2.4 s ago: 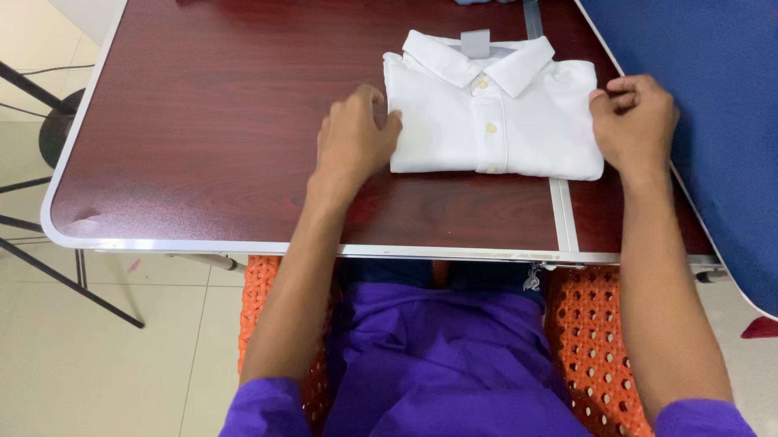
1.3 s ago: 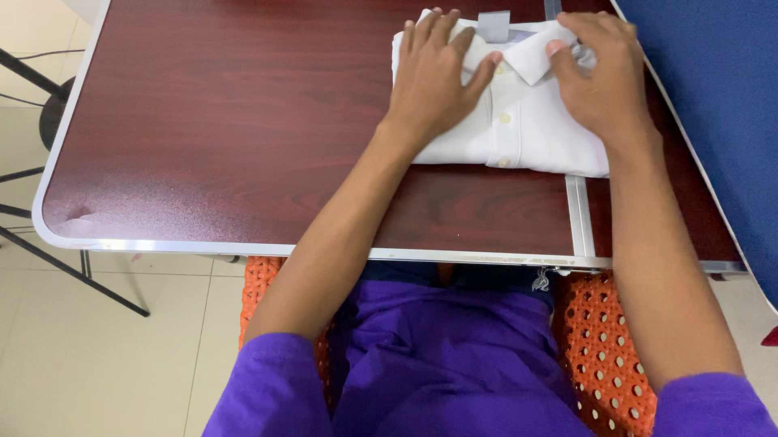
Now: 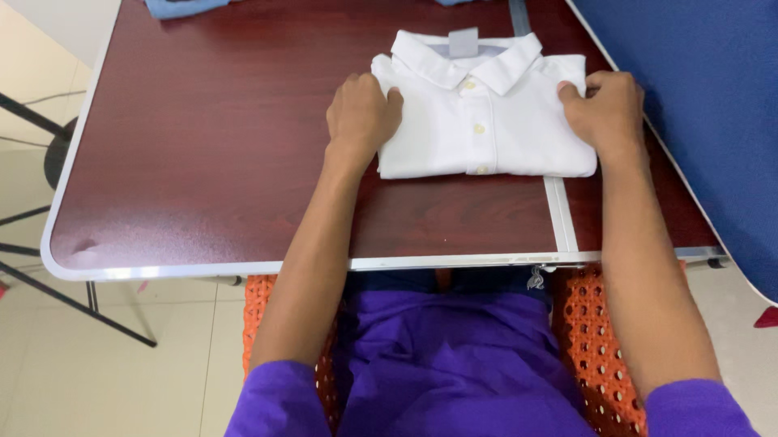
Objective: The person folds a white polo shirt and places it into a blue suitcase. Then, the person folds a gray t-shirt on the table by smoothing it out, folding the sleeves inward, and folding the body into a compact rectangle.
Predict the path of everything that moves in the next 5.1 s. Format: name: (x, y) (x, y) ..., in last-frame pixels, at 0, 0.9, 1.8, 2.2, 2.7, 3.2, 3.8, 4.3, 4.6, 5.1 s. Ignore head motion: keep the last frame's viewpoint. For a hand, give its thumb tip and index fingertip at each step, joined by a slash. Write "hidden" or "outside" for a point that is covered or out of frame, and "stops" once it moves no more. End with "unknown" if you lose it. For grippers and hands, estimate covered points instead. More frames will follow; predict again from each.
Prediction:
white polo shirt: (483, 112) (485, 118) outside outside outside outside outside outside outside outside
left hand: (395, 93)/(375, 100) (403, 88)/(377, 48) unknown
right hand: (564, 87)/(579, 90) (594, 75)/(609, 42) unknown

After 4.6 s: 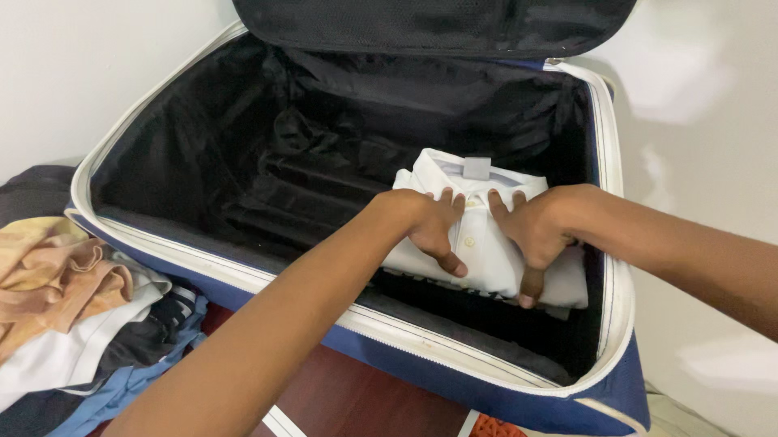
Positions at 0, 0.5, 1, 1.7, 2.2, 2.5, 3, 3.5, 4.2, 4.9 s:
white polo shirt: (483, 235) (480, 231) (479, 230) (480, 233) (474, 234) (465, 229) (465, 229) hidden hidden hidden
left hand: (459, 281)/(459, 194) (393, 281)/(420, 193) (407, 253)/(436, 179) (419, 262)/(459, 203) (392, 278)/(394, 241) (393, 260)/(385, 222) (281, 228)/(291, 215) outside outside outside
right hand: (533, 314)/(496, 190) (554, 308)/(492, 192) (544, 313)/(491, 188) (561, 311)/(489, 186) (553, 305)/(485, 187) (547, 288)/(485, 186) (315, 224)/(307, 204) outside outside outside

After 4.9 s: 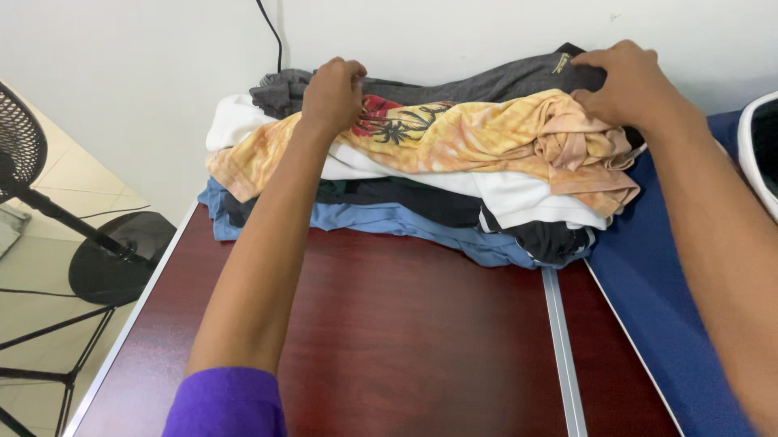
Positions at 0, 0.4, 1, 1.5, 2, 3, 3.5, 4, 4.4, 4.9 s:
gray t-shirt: (452, 90) (453, 97) (461, 55) (497, 54) (483, 232) (499, 381) (496, 379) (491, 378) (497, 397) (499, 418)
left hand: (358, 83)/(363, 75) (357, 123)/(360, 94) (336, 60)/(324, 32) (342, 50)/(315, 24) (356, 192)/(363, 156) (409, 357)/(418, 332) (473, 392)/(469, 365) (457, 389)/(454, 366) (480, 397)/(457, 390) (474, 423)/(468, 379)
right hand: (578, 99)/(577, 61) (568, 104)/(573, 72) (606, 54)/(630, 33) (759, 9)/outside (673, 159)/(703, 150) (629, 413)/(617, 393) (591, 395)/(601, 399) (589, 412)/(615, 372) (598, 409)/(607, 394) (614, 423)/(626, 410)

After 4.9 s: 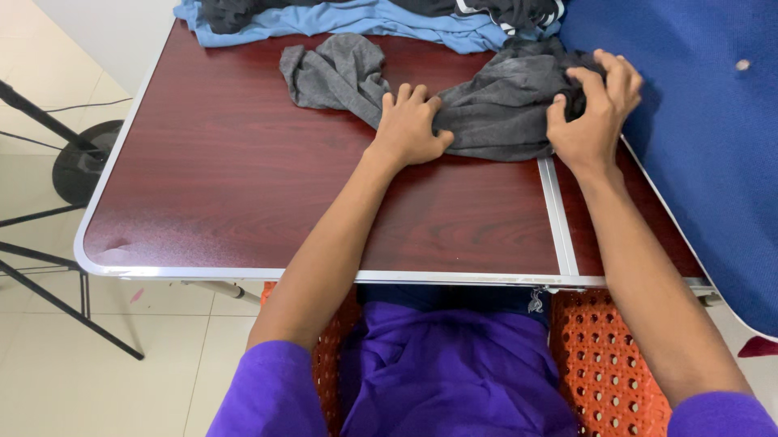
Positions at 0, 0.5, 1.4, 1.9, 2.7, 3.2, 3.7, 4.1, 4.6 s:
gray t-shirt: (464, 121) (469, 129) (472, 135) (468, 126) (463, 111) (460, 135) (457, 144) (459, 140) (453, 137)
left hand: (444, 137)/(436, 105) (450, 130)/(454, 109) (462, 140)/(456, 118) (469, 146)/(482, 143) (425, 95)/(420, 79) (429, 111)/(416, 114) (409, 125)/(398, 96) (414, 116)/(390, 87) (413, 109)/(412, 103)
right hand: (561, 102)/(569, 81) (538, 121)/(546, 85) (530, 122)/(530, 96) (530, 126)/(518, 94) (547, 98)/(553, 95) (506, 168)/(512, 141) (527, 122)/(545, 124) (504, 137)/(525, 107) (456, 125)/(463, 101)

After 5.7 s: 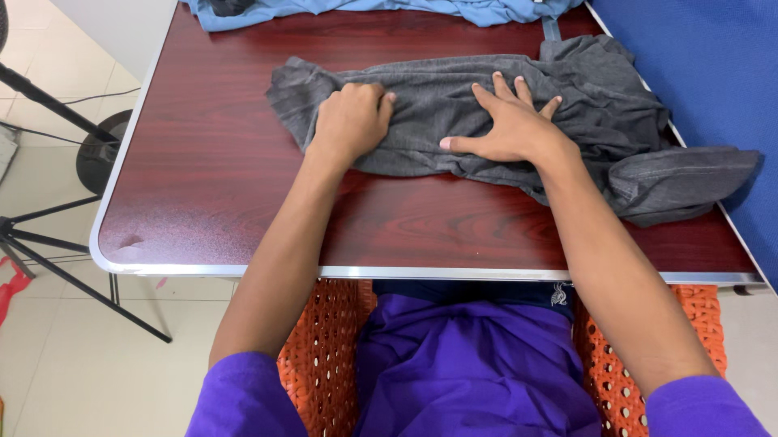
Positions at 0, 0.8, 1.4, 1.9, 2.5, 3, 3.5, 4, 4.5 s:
gray t-shirt: (472, 124) (459, 129) (449, 128) (470, 130) (462, 118) (459, 116) (453, 115) (452, 118) (417, 124)
left hand: (390, 96)/(377, 104) (392, 95)/(385, 79) (380, 103)/(370, 77) (330, 70)/(322, 72) (321, 75)/(289, 60) (303, 65)/(269, 20) (280, 26)/(272, 16) (304, 42)/(302, 35) (311, 45)/(296, 12)
right hand: (445, 151)/(478, 89) (462, 104)/(471, 91) (446, 82)/(459, 76) (363, 80)/(367, 66) (333, 50)/(341, 43) (351, 51)/(331, 37) (336, 46)/(321, 26) (319, 36)/(327, 25) (378, 39)/(371, 23)

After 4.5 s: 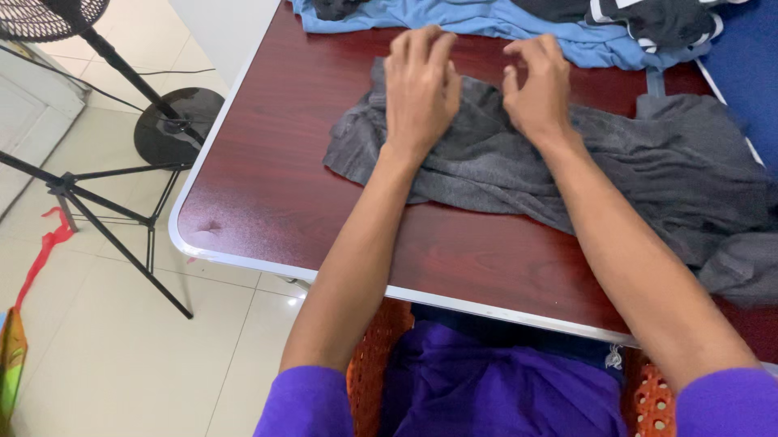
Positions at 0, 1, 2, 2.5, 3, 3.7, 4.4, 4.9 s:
gray t-shirt: (537, 165) (503, 169) (516, 159) (512, 159) (503, 160) (523, 162) (506, 175) (528, 180)
left hand: (449, 70)/(447, 36) (439, 106)/(425, 94) (645, 107)/(632, 102) (654, 101)/(654, 103) (632, 102)/(617, 105) (607, 146)/(618, 108) (608, 188)/(620, 142) (479, 137)/(469, 113)
right hand: (509, 72)/(509, 56) (693, 135)/(711, 123) (680, 161)/(692, 137) (717, 124)/(713, 110) (734, 120)/(725, 106) (642, 176)/(677, 128) (650, 161)/(688, 123) (572, 156)/(612, 123)

